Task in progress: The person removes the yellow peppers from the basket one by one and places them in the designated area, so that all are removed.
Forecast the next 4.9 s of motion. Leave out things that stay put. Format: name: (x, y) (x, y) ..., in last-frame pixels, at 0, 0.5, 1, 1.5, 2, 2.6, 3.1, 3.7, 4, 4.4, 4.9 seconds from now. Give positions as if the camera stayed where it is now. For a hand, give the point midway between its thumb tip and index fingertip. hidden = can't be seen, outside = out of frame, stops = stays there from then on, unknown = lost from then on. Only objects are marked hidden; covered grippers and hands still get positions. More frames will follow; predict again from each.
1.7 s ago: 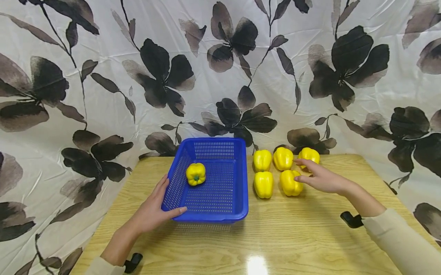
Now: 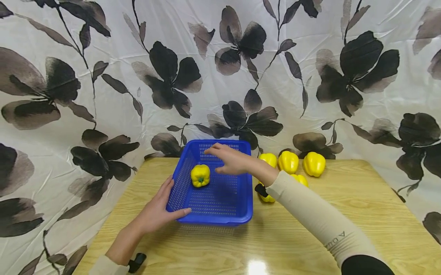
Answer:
yellow bell pepper: (201, 176) (201, 176) (201, 176) (199, 176) (200, 176) (201, 164) (207, 154) (220, 152) (228, 153) (237, 155) (251, 158)
right hand: (203, 162) (196, 168) (194, 171) (195, 173) (195, 173) (196, 159) (203, 149) (216, 147) (225, 148) (236, 149) (247, 152)

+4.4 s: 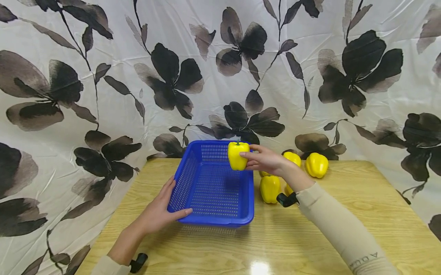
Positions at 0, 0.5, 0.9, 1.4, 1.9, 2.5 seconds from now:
yellow bell pepper: (238, 156) (252, 159) (259, 161) (274, 163) (297, 166) (320, 174)
right hand: (237, 150) (248, 153) (254, 155) (272, 156) (295, 159) (317, 168)

